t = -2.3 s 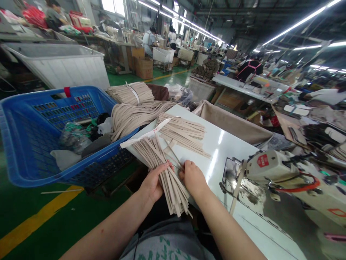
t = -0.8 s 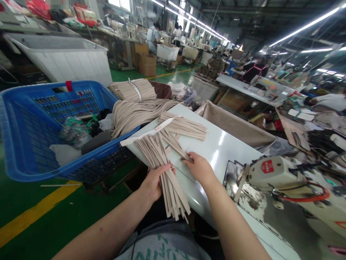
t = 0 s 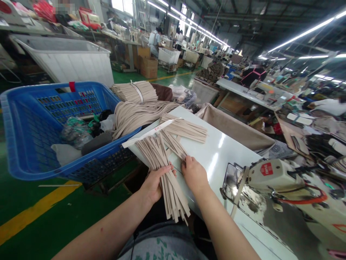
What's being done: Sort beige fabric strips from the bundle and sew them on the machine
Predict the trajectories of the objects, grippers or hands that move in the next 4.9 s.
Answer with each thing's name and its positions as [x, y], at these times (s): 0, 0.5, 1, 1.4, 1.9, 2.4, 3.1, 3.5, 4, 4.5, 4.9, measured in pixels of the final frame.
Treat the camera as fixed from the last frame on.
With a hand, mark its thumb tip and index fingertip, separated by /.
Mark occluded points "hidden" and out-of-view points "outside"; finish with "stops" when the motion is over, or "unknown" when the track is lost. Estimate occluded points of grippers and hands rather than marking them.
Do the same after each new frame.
handful of beige fabric strips: [176, 148] [183, 160] [183, 160] [183, 160] [183, 160] [183, 160] [183, 160] [183, 160] [182, 159] [181, 157] [179, 154]
right hand: [185, 164]/[186, 162] [197, 157]/[192, 158] [192, 162]/[193, 164] [196, 158]/[195, 159] [195, 154]/[198, 159] [199, 161]/[197, 165] [191, 164]/[193, 164] [193, 163]/[194, 163] [190, 166]/[194, 166] [190, 168]/[191, 169] [185, 168]/[189, 166]

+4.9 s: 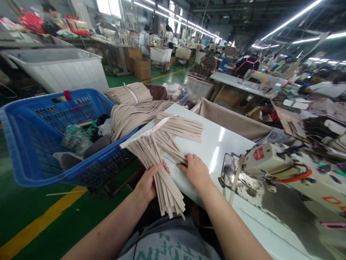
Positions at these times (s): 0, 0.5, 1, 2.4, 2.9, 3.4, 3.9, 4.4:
bundle of beige fabric strips: [158, 171] [160, 173] [170, 178] hidden hidden outside outside [322, 254]
left hand: [163, 165]/[163, 161] [164, 166]/[164, 163] [171, 169]/[176, 169] unknown
right hand: [182, 162]/[186, 160] [184, 168]/[186, 165] [181, 189]/[177, 172] unknown

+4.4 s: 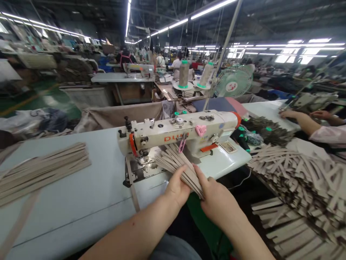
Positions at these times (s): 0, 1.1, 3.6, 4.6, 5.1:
bundle of beige fabric strips: [181, 168] [183, 165] [172, 160] stops
loose pile of beige fabric strips: [41, 172] [41, 172] [43, 183] outside outside
left hand: [186, 166]/[188, 163] [168, 148]/[166, 141] [55, 187]/[70, 172] outside/[52, 240] [46, 242]/[45, 232]
right hand: [210, 197]/[196, 165] [199, 178]/[202, 179] [137, 219]/[138, 209] [81, 203]/[74, 189] [74, 201]/[77, 201]

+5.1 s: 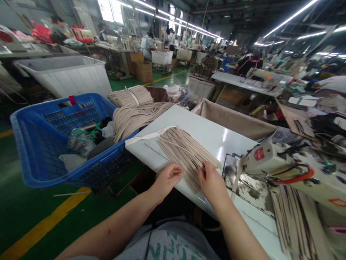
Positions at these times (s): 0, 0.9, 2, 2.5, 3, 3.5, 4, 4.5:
bunch of beige fabric strips: hidden [181, 172] [173, 174] [170, 176] [170, 172] [170, 174] [170, 175] [173, 174]
left hand: [182, 176]/[183, 170] [188, 174]/[186, 172] [185, 168]/[179, 173] [176, 167]/[174, 173] [184, 169]/[184, 166] [189, 175]/[184, 172] [183, 178]/[181, 174] [189, 174]/[184, 174]
right hand: [200, 167]/[199, 168] [189, 182]/[188, 185] [187, 184]/[185, 192] [198, 171]/[197, 167] [194, 173]/[193, 178] [188, 188]/[188, 185] [188, 187]/[187, 186] [188, 187]/[187, 189]

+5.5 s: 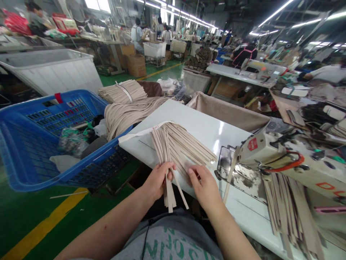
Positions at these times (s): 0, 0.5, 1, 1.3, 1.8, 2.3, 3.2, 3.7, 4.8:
bunch of beige fabric strips: [167, 170] [152, 167] [151, 166] [155, 170] [152, 169] [159, 177] [163, 179] [164, 181] [167, 182]
handful of beige fabric strips: hidden [170, 150] [169, 149] [170, 149] [182, 159] [186, 172] [185, 178] stops
left hand: [174, 162]/[174, 169] [159, 159]/[158, 166] [161, 160]/[162, 155] [163, 159]/[164, 159] [156, 157]/[158, 160] [172, 170]/[171, 171] [177, 177]/[174, 174] [177, 175]/[175, 178] [181, 179]/[178, 179]
right hand: [190, 170]/[188, 172] [185, 168]/[184, 167] [185, 165]/[185, 164] [188, 163]/[184, 165] [181, 169]/[182, 173] [178, 176]/[178, 176] [182, 180]/[179, 181] [181, 179]/[178, 179] [181, 180]/[179, 176]

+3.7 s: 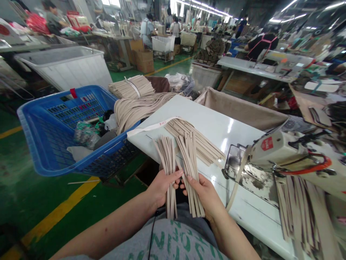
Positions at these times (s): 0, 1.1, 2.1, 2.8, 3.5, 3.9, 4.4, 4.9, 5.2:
bunch of beige fabric strips: [170, 176] [173, 177] [176, 177] [177, 177] [172, 176] [166, 170] [161, 167] [168, 172] [171, 175]
handful of beige fabric strips: [191, 173] [191, 174] [192, 176] [192, 175] [184, 158] hidden hidden hidden hidden
few beige fabric strips: hidden hidden hidden hidden hidden hidden hidden [193, 167] [193, 176]
left hand: [183, 171]/[181, 173] [187, 175]/[185, 175] [190, 176]/[185, 176] [191, 176]/[189, 174] [183, 172]/[181, 169] [174, 165]/[173, 162] [169, 162]/[166, 160] [180, 169]/[177, 167] [185, 171]/[183, 172]
right hand: [187, 175]/[184, 175] [187, 176]/[185, 172] [188, 179]/[185, 179] [186, 177]/[184, 174] [186, 176]/[181, 169] [197, 156]/[196, 149] [200, 153]/[200, 151] [190, 169]/[187, 172] [189, 179]/[186, 177]

